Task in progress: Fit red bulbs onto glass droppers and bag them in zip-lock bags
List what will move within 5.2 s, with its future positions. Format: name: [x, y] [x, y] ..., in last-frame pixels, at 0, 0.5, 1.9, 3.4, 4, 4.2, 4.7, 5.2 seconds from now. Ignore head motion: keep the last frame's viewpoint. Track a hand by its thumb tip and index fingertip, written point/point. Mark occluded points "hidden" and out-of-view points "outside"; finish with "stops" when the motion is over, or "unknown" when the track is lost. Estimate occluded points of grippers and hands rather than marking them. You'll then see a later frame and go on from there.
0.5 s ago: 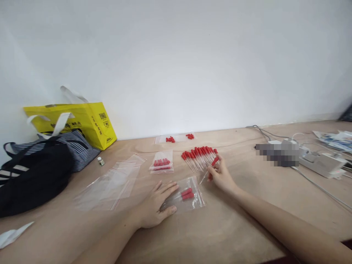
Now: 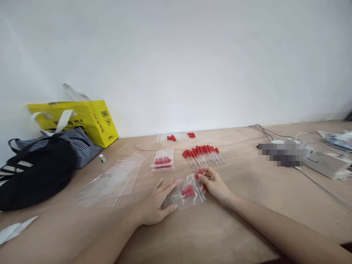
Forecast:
glass dropper with red bulb: [195, 178] [185, 187] stops
glass dropper with red bulb: hidden hidden [206, 181] [187, 199] stops
glass dropper with red bulb: hidden hidden hidden [182, 156] [212, 166] [208, 170] [204, 170] [215, 169]
right hand: [197, 174]/[200, 173] [193, 179]/[194, 184] [208, 175]/[208, 170] [185, 159]/[185, 156] [212, 161]/[215, 153] [208, 166]/[215, 162] [209, 165]/[213, 164] [219, 165]/[221, 162]

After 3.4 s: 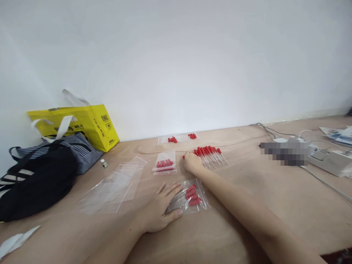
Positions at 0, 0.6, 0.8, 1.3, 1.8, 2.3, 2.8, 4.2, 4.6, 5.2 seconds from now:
clear zip-lock bag: [188, 198] [188, 198] [189, 197] [189, 197] [189, 196] [189, 195] [187, 196] [188, 190] [192, 185] [191, 180]
glass dropper with red bulb: [184, 158] [215, 168] [211, 171] [207, 172] [218, 170] [201, 177] [191, 182] hidden hidden hidden
right hand: [188, 160]/[187, 157] [215, 162]/[217, 154] [211, 167]/[218, 163] [212, 167]/[215, 165] [222, 166]/[224, 163] [205, 173]/[208, 173] [193, 181]/[195, 181] [204, 186]/[205, 187] [209, 196]/[208, 195] [206, 197]/[202, 193]

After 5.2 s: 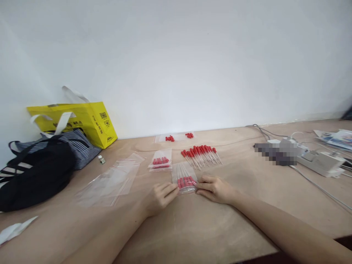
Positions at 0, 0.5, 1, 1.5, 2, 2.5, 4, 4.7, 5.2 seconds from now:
clear zip-lock bag: [185, 178] [182, 177] [182, 176] [182, 174] [182, 174] [181, 174] [137, 195] [147, 159] [146, 160]
left hand: [175, 194]/[178, 192] [173, 191]/[175, 191] [174, 189]/[176, 189] [184, 185]/[187, 187] [180, 186]/[182, 187] [174, 185]/[177, 186] [122, 200]/[112, 210] [140, 161]/[136, 158] [105, 186]/[105, 186]
right hand: [199, 193]/[194, 190] [197, 187]/[195, 187] [197, 184]/[193, 183] [192, 185]/[189, 185] [192, 183]/[188, 183] [188, 183]/[186, 184] [194, 188]/[196, 190] stops

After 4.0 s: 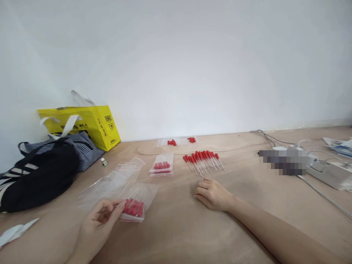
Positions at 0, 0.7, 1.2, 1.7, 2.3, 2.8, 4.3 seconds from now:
clear zip-lock bag: [137, 202] [149, 163] stops
clear zip-lock bag: hidden hidden [115, 189] [140, 192] [180, 198] [178, 197] [177, 195]
left hand: [123, 205]/[112, 215] [143, 164]/[138, 162] [107, 189]/[107, 189] unknown
right hand: [196, 195]/[198, 197] [196, 196]/[198, 197] [196, 196]/[198, 197] [195, 195]/[198, 196] [196, 198]/[191, 195] [197, 228]/[182, 204] [202, 168]/[207, 159]

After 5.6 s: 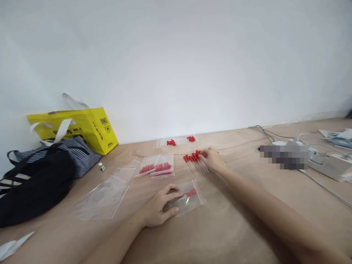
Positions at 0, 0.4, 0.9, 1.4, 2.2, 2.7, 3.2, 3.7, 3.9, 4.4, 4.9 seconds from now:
glass dropper with red bulb: [204, 155] [200, 152] [214, 175] [198, 187] [189, 190] hidden hidden hidden hidden hidden hidden
glass dropper with red bulb: hidden hidden hidden hidden hidden [198, 155] [210, 167] [198, 184] [196, 186] [186, 191] hidden
left hand: [177, 211]/[185, 196] [180, 213]/[184, 196] [179, 209]/[182, 189] stops
right hand: [201, 157]/[200, 157] [197, 150]/[198, 151] [218, 160]/[220, 165] [201, 185]/[202, 184] [194, 191]/[191, 194] [196, 160]/[197, 156] [207, 162]/[210, 151] [201, 184]/[203, 182] [199, 186]/[203, 184] [198, 178]/[198, 180] [186, 162]/[189, 162]

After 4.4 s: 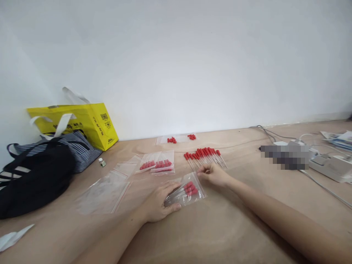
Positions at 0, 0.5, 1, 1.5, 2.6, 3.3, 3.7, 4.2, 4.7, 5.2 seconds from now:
glass dropper with red bulb: hidden [188, 156] [208, 161] [199, 176] [187, 187] [187, 187] hidden hidden hidden hidden
glass dropper with red bulb: hidden hidden hidden hidden [196, 157] [201, 152] [210, 170] [207, 171] [196, 179] [189, 183]
right hand: [198, 175]/[197, 177] [186, 160]/[189, 159] [208, 157]/[212, 147] [203, 170]/[204, 169] [196, 163]/[195, 163] [201, 156]/[201, 152] [209, 166]/[215, 162] [207, 168]/[212, 167] [201, 173]/[203, 172] [192, 182]/[191, 182]

